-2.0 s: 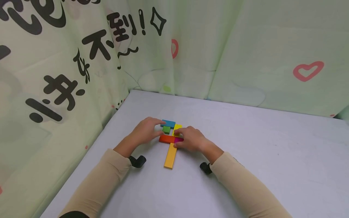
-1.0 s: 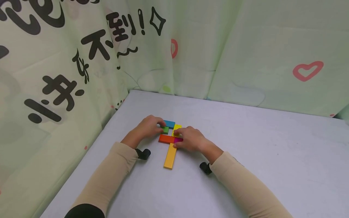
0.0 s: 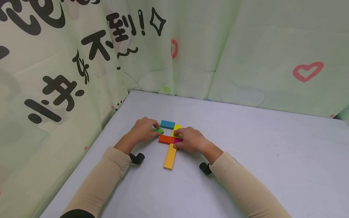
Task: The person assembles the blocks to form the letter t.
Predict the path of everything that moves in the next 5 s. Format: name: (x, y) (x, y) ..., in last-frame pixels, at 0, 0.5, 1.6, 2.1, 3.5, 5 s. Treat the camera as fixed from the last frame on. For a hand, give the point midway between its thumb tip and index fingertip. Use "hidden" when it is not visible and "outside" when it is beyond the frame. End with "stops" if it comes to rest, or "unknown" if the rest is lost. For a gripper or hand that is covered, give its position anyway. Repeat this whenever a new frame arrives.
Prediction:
green square block: (159, 131) (157, 132) (153, 138) (151, 142) (158, 155) (167, 168)
left hand: (164, 131) (163, 131) (158, 137) (158, 141) (163, 154) (171, 166)

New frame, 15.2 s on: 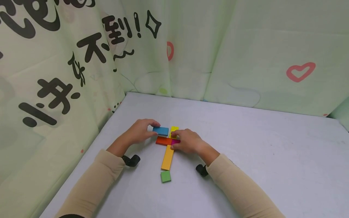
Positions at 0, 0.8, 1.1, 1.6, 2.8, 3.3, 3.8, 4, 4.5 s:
blue rectangular block: (161, 131) (161, 142) (162, 147) (164, 157) (171, 174) (177, 185) (178, 189) stops
left hand: (164, 130) (164, 141) (165, 145) (166, 156) (174, 173) (178, 183) (181, 188) stops

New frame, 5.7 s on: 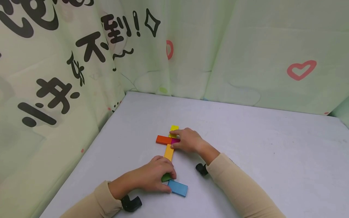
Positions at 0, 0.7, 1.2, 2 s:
left hand: (178, 184) (171, 166) (172, 166) unknown

